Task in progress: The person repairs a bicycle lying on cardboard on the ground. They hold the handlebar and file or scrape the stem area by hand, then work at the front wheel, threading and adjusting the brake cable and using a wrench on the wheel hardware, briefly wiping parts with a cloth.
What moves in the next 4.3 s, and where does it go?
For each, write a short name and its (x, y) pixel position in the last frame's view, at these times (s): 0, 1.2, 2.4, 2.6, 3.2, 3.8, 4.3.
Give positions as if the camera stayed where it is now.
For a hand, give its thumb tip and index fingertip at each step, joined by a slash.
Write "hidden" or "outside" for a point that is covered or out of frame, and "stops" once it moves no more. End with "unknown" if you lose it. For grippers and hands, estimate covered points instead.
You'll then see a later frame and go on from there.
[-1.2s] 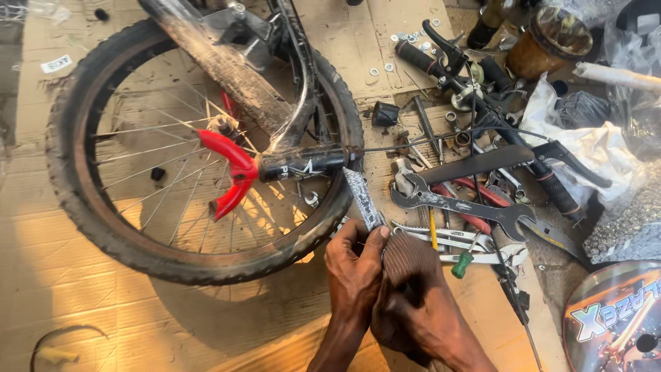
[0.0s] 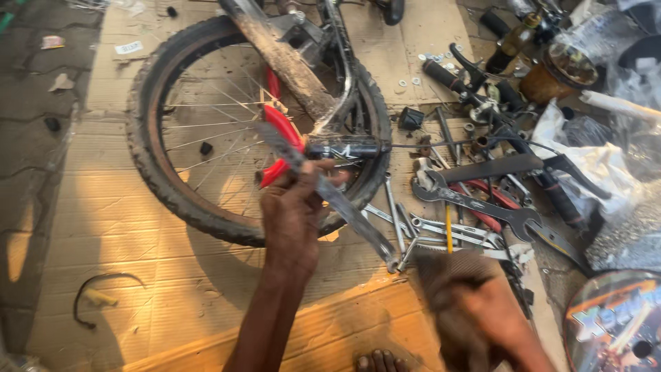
flat metal hacksaw blade: (325, 190) (367, 194) (412, 248) (327, 154) (338, 183) (382, 192) (401, 168)
dark brown cloth: (456, 305) (381, 241) (391, 261) (389, 252) (435, 254) (391, 271) (392, 236)
left hand: (316, 168)/(326, 166) (359, 213)/(359, 208) (372, 209)/(381, 187) (351, 183)/(354, 165) (351, 182)/(345, 171) (391, 190)/(375, 179) (280, 101)/(243, 96)
right hand: (451, 284)/(439, 269) (416, 243)/(409, 211) (446, 233)/(408, 230) (433, 244)/(417, 217) (440, 237)/(431, 216) (397, 235)/(392, 217) (403, 207)/(409, 173)

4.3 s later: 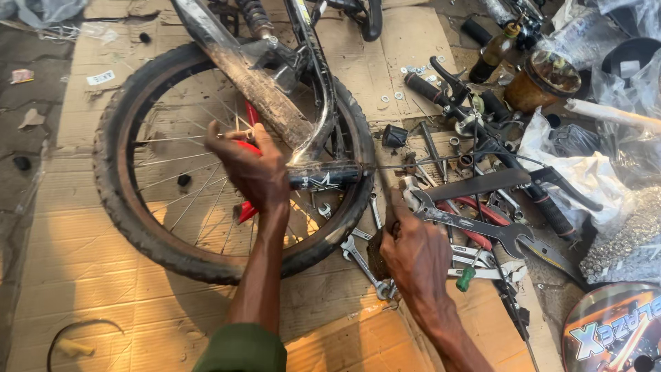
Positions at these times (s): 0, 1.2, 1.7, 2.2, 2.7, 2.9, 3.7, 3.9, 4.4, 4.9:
flat metal hacksaw blade: (388, 186) (365, 164) (368, 171) (379, 180) (364, 178) (365, 179) (368, 178) (363, 165) (368, 180) (364, 171)
dark brown cloth: (382, 256) (366, 237) (364, 246) (378, 255) (362, 253) (363, 254) (365, 257) (358, 248) (360, 255) (360, 244)
left hand: (260, 124)/(221, 122) (252, 145)/(242, 150) (250, 147)/(242, 152) (249, 148)/(237, 153) (245, 149)/(234, 155) (247, 149)/(235, 153) stops
right hand: (393, 226)/(397, 191) (371, 215)/(377, 174) (373, 219)/(376, 172) (383, 235)/(392, 187) (374, 235)/(377, 188) (376, 237)/(380, 180) (371, 224)/(376, 169) (370, 220)/(374, 175) (372, 230)/(376, 177) (373, 216)/(374, 173)

